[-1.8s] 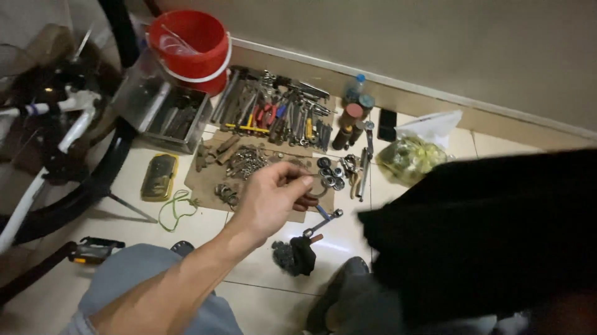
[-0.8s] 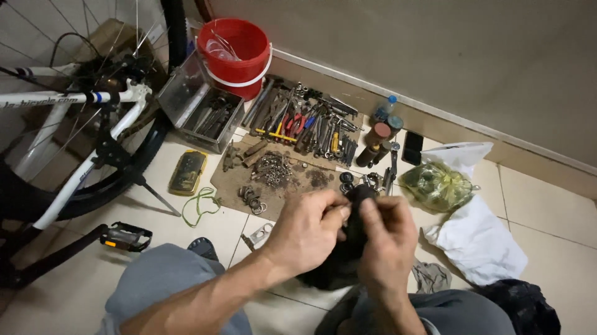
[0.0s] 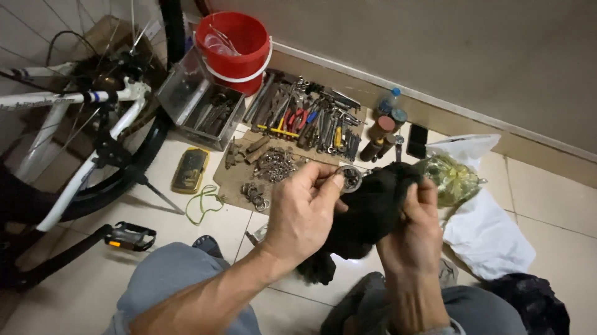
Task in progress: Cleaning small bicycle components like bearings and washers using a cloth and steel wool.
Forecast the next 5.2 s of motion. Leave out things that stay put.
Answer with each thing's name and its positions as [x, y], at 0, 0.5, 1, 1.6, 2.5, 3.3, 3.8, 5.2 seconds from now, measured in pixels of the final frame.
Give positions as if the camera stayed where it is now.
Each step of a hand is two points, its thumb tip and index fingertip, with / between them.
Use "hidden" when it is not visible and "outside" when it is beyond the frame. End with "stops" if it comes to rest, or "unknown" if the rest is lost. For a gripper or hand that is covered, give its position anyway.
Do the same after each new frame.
large black cloth: [364, 212] [359, 218] [361, 218] [350, 205] [348, 224] [339, 238] [342, 221] [344, 239]
metal washer ring: [348, 179] [357, 200] [353, 189] hidden hidden [361, 198] [342, 185] hidden
left hand: [339, 181]/[345, 178] [347, 195]/[354, 193] [343, 193]/[348, 183] [347, 199]/[357, 186] [342, 203]/[350, 187] [352, 204]/[356, 195] [341, 198]/[344, 179] [341, 206]/[345, 206]
right hand: [410, 182]/[410, 174] [405, 175]/[405, 163] [402, 180]/[400, 170] [374, 192]/[370, 183] [362, 204]/[362, 190] [366, 202]/[368, 204] [370, 210]/[368, 181] [361, 210]/[361, 201]

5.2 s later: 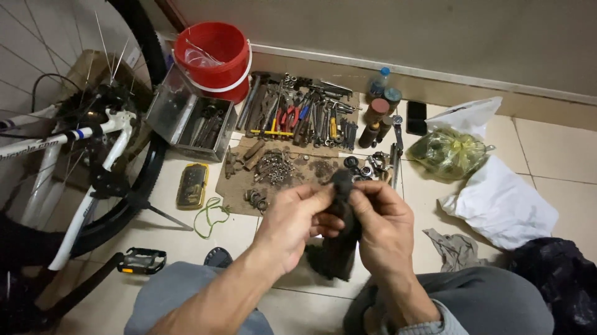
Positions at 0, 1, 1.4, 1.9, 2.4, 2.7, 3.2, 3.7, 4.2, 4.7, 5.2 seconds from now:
large black cloth: [340, 231] [338, 234] [334, 236] [334, 236] [348, 229] [332, 228] [337, 244] [331, 237] [334, 236] [337, 246] [324, 254]
metal washer ring: hidden hidden hidden [325, 188] [329, 200] [334, 201] [342, 203] [339, 199] [340, 194] [349, 217] [437, 155]
left hand: [330, 198]/[336, 198] [329, 202]/[334, 193] [327, 206]/[332, 199] [324, 206]/[328, 199] [322, 197]/[325, 192] [325, 202]/[330, 198] [334, 201]/[332, 198] [333, 199]/[329, 194] [330, 200]/[325, 197] [340, 232]/[344, 216] [310, 240]/[330, 237]
right hand: [352, 199]/[351, 190] [344, 199]/[343, 186] [341, 200]/[341, 190] [340, 195]/[335, 193] [380, 192]/[377, 185] [337, 213]/[336, 192] [359, 191]/[350, 188] [355, 196]/[348, 186] [352, 202]/[353, 202] [358, 223]/[354, 217] [441, 159]/[439, 154]

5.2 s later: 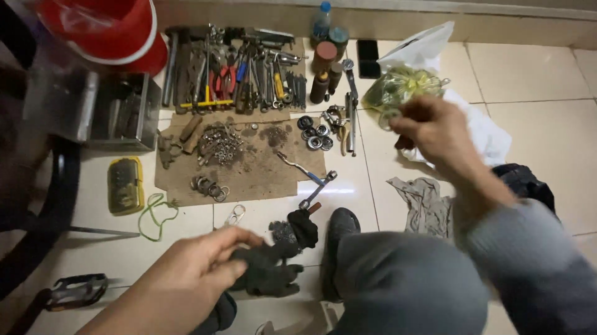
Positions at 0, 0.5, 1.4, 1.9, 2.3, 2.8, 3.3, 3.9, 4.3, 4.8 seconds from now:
large black cloth: [261, 270] [265, 235] [246, 227] [244, 246] stops
metal washer ring: [390, 119] [362, 146] hidden hidden hidden hidden hidden hidden hidden hidden
flat silver washer: hidden hidden hidden hidden hidden hidden [229, 185] [255, 182] stops
small dark abrasive cloth: [304, 228] [304, 228] [304, 228] [304, 228] [304, 228] [304, 228] [278, 218] [227, 148] stops
left hand: [235, 268]/[264, 252] [237, 259]/[252, 251] [256, 218]/[261, 215] [212, 202]/[211, 203] [213, 204]/[214, 198] [213, 202]/[211, 203] [220, 187]/[227, 189] [248, 183]/[251, 182] [252, 183]/[254, 179] [248, 186]/[254, 184]
right hand: [395, 123]/[393, 117] [362, 146]/[364, 148] [284, 226]/[269, 208] [284, 268]/[275, 262] [272, 243]/[274, 242] [277, 240]/[276, 237] [279, 222]/[276, 212] [264, 183]/[262, 181] [264, 181]/[259, 179] [263, 187]/[260, 187]

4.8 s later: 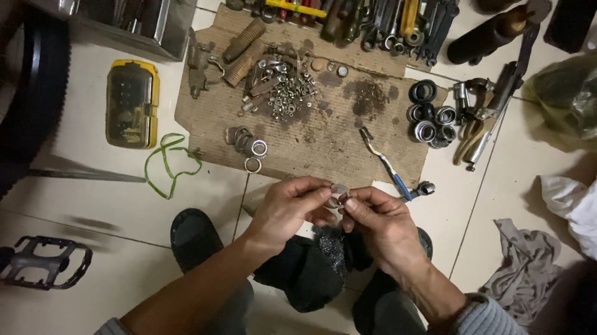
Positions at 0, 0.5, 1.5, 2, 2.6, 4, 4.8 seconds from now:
flat silver washer: [339, 195] [336, 195] [330, 187] [312, 181] hidden [329, 206] [327, 206]
steel wool pad: [330, 248] [330, 248] [330, 242] [327, 260] [326, 260] [367, 205] [329, 207]
left hand: [326, 195]/[334, 189] [326, 201]/[336, 183] [314, 193]/[322, 185] [304, 186]/[307, 182] [307, 243]/[304, 242] [322, 208]/[323, 205] [316, 208]/[320, 200]
right hand: [349, 206]/[342, 201] [352, 208]/[352, 186] [336, 254]/[332, 226] [343, 287]/[323, 245] [349, 264]/[337, 251] [361, 206]/[362, 184] [332, 219]/[332, 179]

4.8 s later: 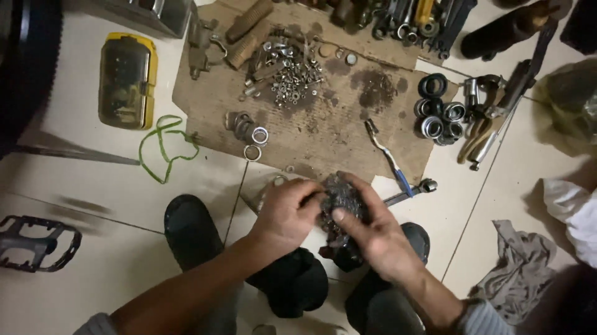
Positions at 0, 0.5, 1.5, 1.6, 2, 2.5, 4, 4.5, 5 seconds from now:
flat silver washer: [331, 202] [330, 201] [319, 190] [318, 190] [322, 192] [333, 197] [329, 173] [334, 202] [340, 189]
steel wool pad: [340, 205] [362, 197] [356, 179] [361, 157] stops
small dark abrasive cloth: [347, 253] [347, 253] [347, 253] [347, 253] [347, 240] [342, 221] [344, 219] [356, 219] [341, 229]
left hand: [321, 203]/[325, 196] [322, 209]/[325, 199] [316, 193]/[312, 189] [314, 194]/[312, 190] [313, 199]/[315, 193] [333, 205]/[331, 198] [320, 178]/[321, 171] [329, 193]/[329, 190] [328, 189]/[330, 181]
right hand: [337, 216]/[339, 175] [346, 208]/[355, 179] [351, 203]/[373, 177] [344, 232]/[364, 219] [367, 249]/[360, 242] [351, 193]/[350, 191] [359, 195]/[352, 188] [344, 204]/[346, 203] [368, 191]/[356, 191]

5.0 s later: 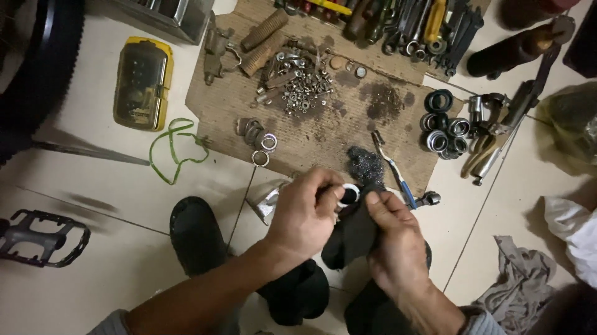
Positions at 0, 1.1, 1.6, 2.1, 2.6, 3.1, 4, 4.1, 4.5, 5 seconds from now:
flat silver washer: [348, 194] [356, 196] [356, 186] [351, 182] [350, 194] [349, 192] [346, 190] [344, 185] [348, 198] [350, 184]
small dark abrasive cloth: [353, 231] [370, 220] [359, 222] [357, 209] [371, 198] [357, 208] [361, 203] [371, 200] [357, 221] [363, 206]
left hand: [336, 193]/[338, 185] [350, 202]/[350, 202] [349, 198]/[346, 194] [344, 190]/[342, 187] [340, 193]/[341, 195] [337, 203]/[344, 197] [335, 201]/[338, 192] [334, 193]/[336, 184] [345, 211]/[346, 205] [341, 198]/[340, 193]
right hand: [375, 197]/[363, 196] [367, 194]/[365, 205] [367, 195]/[359, 194] [366, 195]/[357, 192] [379, 197]/[371, 193] [370, 210]/[367, 214] [379, 182]/[371, 176] [395, 180]/[381, 173] [358, 203]/[354, 197] [367, 203]/[368, 179]

